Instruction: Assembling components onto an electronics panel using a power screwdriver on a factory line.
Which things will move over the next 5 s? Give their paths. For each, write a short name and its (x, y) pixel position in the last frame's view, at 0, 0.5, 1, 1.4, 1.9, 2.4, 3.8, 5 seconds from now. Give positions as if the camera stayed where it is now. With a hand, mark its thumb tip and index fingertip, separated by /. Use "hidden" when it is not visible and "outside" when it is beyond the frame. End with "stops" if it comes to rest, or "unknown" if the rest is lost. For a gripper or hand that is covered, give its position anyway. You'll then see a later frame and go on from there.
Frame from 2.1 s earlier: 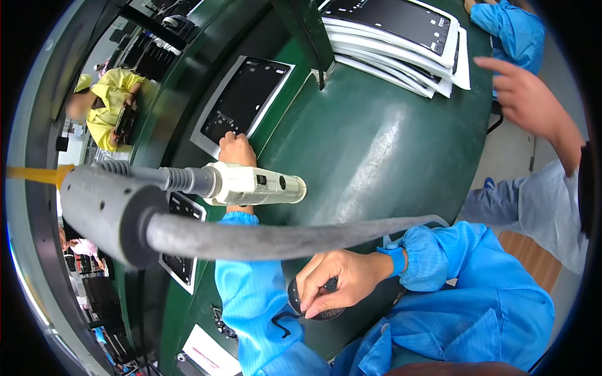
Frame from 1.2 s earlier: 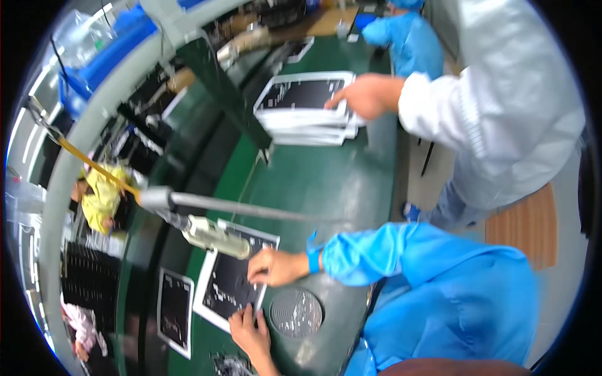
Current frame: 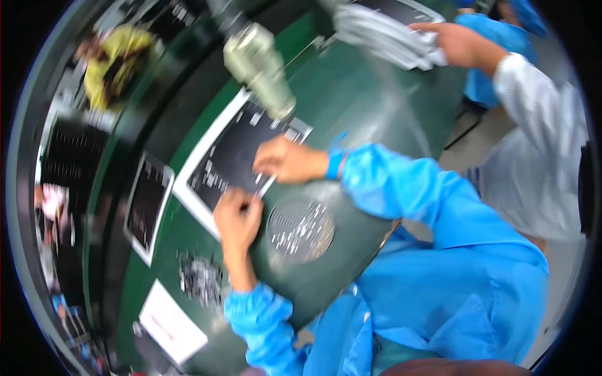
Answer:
cream power screwdriver: (258, 68) (258, 68) (258, 68) (258, 68) (258, 68) (269, 87) (279, 170) (252, 133)
left hand: (257, 199)/(252, 203) (258, 201)/(256, 193) (259, 203)/(264, 187) (264, 202)/(267, 187) (261, 202)/(268, 188) (267, 206)/(272, 191) stops
right hand: (262, 171)/(260, 170) (271, 183)/(269, 181) (281, 182)/(276, 183) (284, 179)/(276, 181) (282, 178)/(276, 181) (237, 80)/(225, 60) (260, 234)/(239, 211) (239, 181)/(233, 165)

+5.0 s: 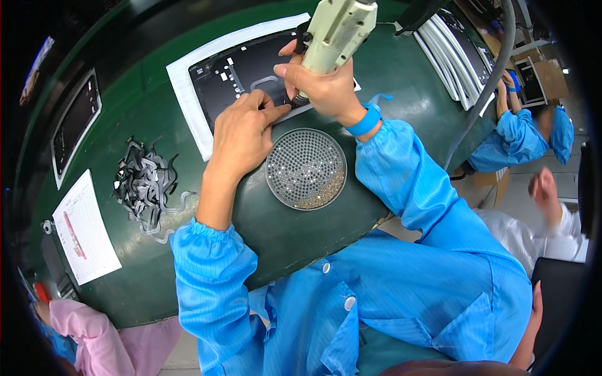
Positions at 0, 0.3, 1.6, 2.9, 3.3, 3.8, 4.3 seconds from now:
cream power screwdriver: (334, 38) (363, 47) (319, 33) (316, 46) (317, 50) (364, 34) (412, 73)
left hand: (269, 122)/(288, 110) (268, 121)/(286, 111) (275, 122)/(276, 113) (275, 122)/(279, 114) (278, 122)/(281, 114) (261, 115)/(263, 108) (204, 119)/(193, 132)
right hand: (278, 71)/(282, 54) (290, 87)/(292, 55) (266, 70)/(266, 49) (266, 73)/(268, 52) (269, 79)/(270, 54) (300, 56)/(304, 22) (362, 90)/(367, 59)

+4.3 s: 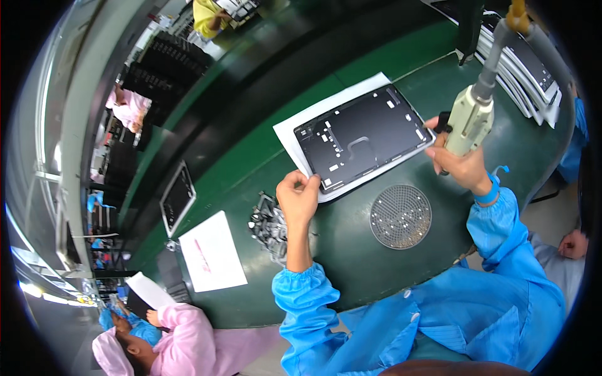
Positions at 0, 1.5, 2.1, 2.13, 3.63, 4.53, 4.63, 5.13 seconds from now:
black panel on white foam sheet: (359, 137) (244, 144) stops
black panel on white foam sheet: hidden hidden (451, 23) (451, 23) (414, 50) (361, 125) (361, 130) (361, 130)
cream power screwdriver: (468, 122) (438, 77) stops
black flex cable: hidden (326, 247) (380, 209) (386, 201) (462, 142) (369, 142) stops
left hand: (316, 178)/(310, 189) (328, 244)/(329, 236) (282, 231)/(252, 218) (280, 228)/(249, 215) (362, 80)/(362, 74) (359, 169)/(354, 166) (360, 169)/(356, 164) (365, 167)/(368, 158)
right hand: (429, 150)/(430, 119) (385, 225)/(375, 197) (385, 214)/(386, 203) (389, 211)/(390, 200) (447, 203)/(444, 186) (381, 155)/(380, 154) (379, 159)/(379, 157) (389, 161)/(378, 161)

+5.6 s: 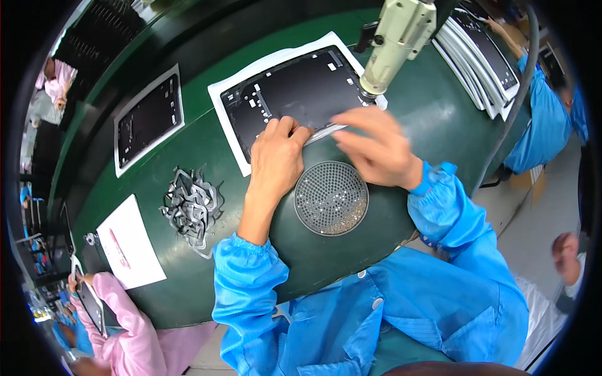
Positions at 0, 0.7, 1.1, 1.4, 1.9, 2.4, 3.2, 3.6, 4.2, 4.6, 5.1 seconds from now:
cream power screwdriver: (400, 39) (417, 109) (386, 123) (386, 132) (365, 52) (368, 49) (402, 53) (423, 76) (364, 90) (370, 94) (389, 59)
round perforated screw tray: (331, 198) (331, 198) (331, 198) (331, 198) (331, 198) (331, 198) (331, 198) (356, 187) stops
black flex cable: (295, 108) (311, 110) (310, 111) (311, 113) (303, 118) (291, 122) (295, 128) (295, 128) (295, 128) (295, 128) hidden
left hand: (299, 142)/(311, 132) (313, 143)/(322, 135) (310, 145)/(318, 138) (311, 146)/(326, 135) (311, 149)/(323, 138) (309, 152)/(322, 139) (299, 172)/(295, 170) (321, 164)/(316, 163) (304, 155)/(298, 148) (306, 162)/(300, 155) (334, 207)/(331, 188)
right hand: (352, 141)/(344, 128) (347, 160)/(341, 111) (327, 184)/(322, 143) (324, 194)/(318, 142) (305, 106)/(305, 78) (303, 98)/(306, 75) (327, 102)/(327, 60) (340, 138)/(336, 100) (307, 153)/(304, 124) (308, 159)/(307, 128) (302, 128)/(298, 92)

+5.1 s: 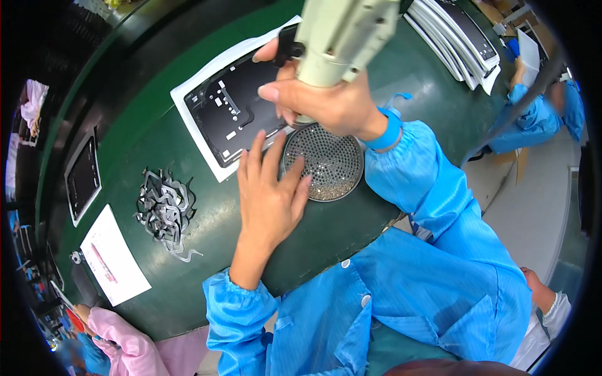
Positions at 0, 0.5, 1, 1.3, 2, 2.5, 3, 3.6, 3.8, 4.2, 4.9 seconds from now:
black panel on white foam sheet: (249, 96) (249, 96) (249, 96) (261, 93) (189, 34) (146, 70) stops
black panel on white foam sheet: (468, 28) (468, 28) (468, 28) (468, 28) (468, 28) (468, 28) (466, 30) (476, 67) (452, 64) (401, 55) (275, 60)
cream power screwdriver: (340, 39) (290, 44) (282, 62) (286, 52) (390, 85) (316, 174) (398, 177) (395, 193) (399, 220) (414, 127) (445, 23)
left hand: (307, 182)/(301, 164) (284, 161)/(260, 137) (285, 165)/(259, 141) (214, 140)/(202, 138) (130, 60)/(120, 66) (402, 9)/(385, 13) (451, 27)/(443, 33) (455, 60)/(454, 63) (424, 64)/(425, 70) (287, 80)/(293, 95) (260, 145)/(250, 137)
right hand: (266, 96)/(261, 67) (248, 96)/(244, 73) (246, 108)/(243, 90) (249, 99)/(257, 91) (357, 118)/(351, 81) (366, 218)/(340, 188) (452, 228)/(431, 213) (451, 247)/(431, 241) (452, 255)/(427, 256) (428, 199)/(392, 170) (401, 59)/(398, 26)

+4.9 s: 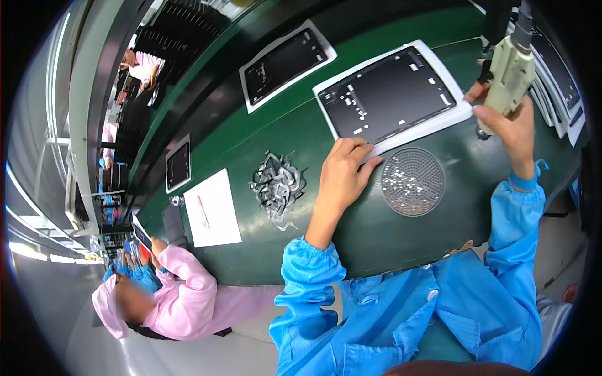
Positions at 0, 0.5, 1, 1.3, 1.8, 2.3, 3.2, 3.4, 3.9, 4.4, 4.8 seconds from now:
cream power screwdriver: (508, 80) (486, 60) (488, 62) (462, 56) (462, 56) (462, 56) (462, 56) (462, 56) (462, 56) (462, 56) (438, 38)
black flex cable: hidden (260, 188) (244, 188) (257, 190) (245, 210) (277, 201) (428, 125) (393, 107) (383, 112) stops
left hand: (373, 158)/(367, 150) (258, 187)/(251, 189) (245, 198)/(245, 198) (252, 197)/(252, 194) (245, 206)/(245, 203) (268, 202)/(269, 198) (366, 150)/(363, 145) (385, 142)/(378, 139) (394, 142)/(390, 136) (394, 140)/(394, 135) (395, 139)/(397, 134)
right hand: (478, 110)/(478, 75) (476, 98)/(479, 63) (487, 94)/(487, 64) (500, 113)/(502, 90) (400, 165)/(400, 152) (358, 193)/(358, 179) (436, 125)/(434, 121) (412, 118)/(409, 115) (405, 135)/(404, 134) (417, 135)/(406, 130) (425, 41)/(420, 3)

